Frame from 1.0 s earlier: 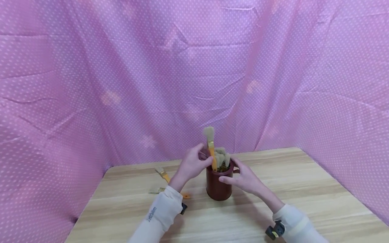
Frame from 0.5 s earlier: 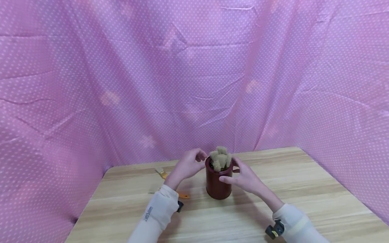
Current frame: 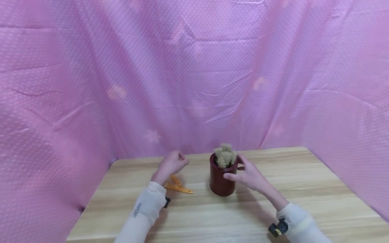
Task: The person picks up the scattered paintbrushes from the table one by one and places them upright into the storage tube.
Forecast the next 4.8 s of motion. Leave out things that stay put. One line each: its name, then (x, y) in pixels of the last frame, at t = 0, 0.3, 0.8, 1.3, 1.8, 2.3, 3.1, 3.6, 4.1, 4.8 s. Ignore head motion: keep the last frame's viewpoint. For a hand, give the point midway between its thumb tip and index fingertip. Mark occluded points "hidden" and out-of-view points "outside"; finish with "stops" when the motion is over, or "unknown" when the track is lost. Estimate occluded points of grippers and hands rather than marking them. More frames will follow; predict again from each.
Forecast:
paintbrush with orange handle: (174, 178) (174, 178) (174, 179) (180, 170) (186, 162) (194, 149) (218, 161) hidden hidden hidden
paintbrush with orange handle: (175, 188) (175, 188) (175, 188) (175, 188) (175, 188) (175, 188) (175, 188) (175, 188) (176, 199) (186, 192)
left hand: (183, 164) (170, 172) (173, 177) (175, 178) (181, 170) (193, 157) (209, 158) (191, 171) (171, 192) (175, 191)

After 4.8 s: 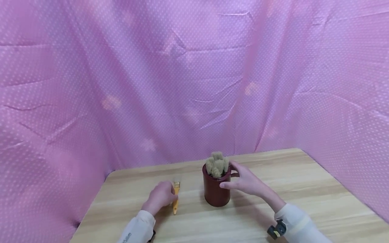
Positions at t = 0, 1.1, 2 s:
paintbrush with orange handle: (176, 194) (187, 184) (199, 147)
left hand: (172, 197) (180, 189) (203, 162)

